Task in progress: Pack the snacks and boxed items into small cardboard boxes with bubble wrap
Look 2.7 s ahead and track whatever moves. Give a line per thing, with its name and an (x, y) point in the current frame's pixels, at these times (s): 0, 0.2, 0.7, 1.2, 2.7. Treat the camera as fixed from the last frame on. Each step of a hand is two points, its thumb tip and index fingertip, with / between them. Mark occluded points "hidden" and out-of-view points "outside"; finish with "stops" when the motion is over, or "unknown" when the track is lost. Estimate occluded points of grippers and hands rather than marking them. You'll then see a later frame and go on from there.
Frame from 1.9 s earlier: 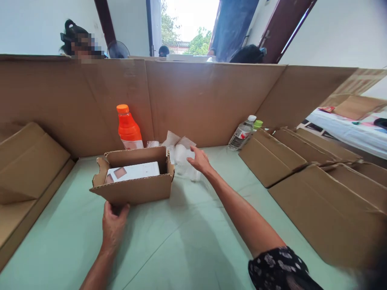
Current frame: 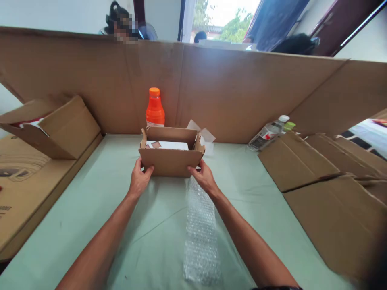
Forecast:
bubble wrap strip: (201, 230) (201, 230) (202, 226) (204, 236) (193, 246)
left hand: (151, 165)/(146, 156) (158, 181)/(151, 167) (188, 270)/(198, 252) (177, 270)/(185, 239) (179, 253)/(181, 238)
right hand: (188, 167)/(188, 158) (203, 183)/(203, 168) (219, 211)/(210, 199) (216, 261)/(209, 261) (198, 278)/(191, 260)

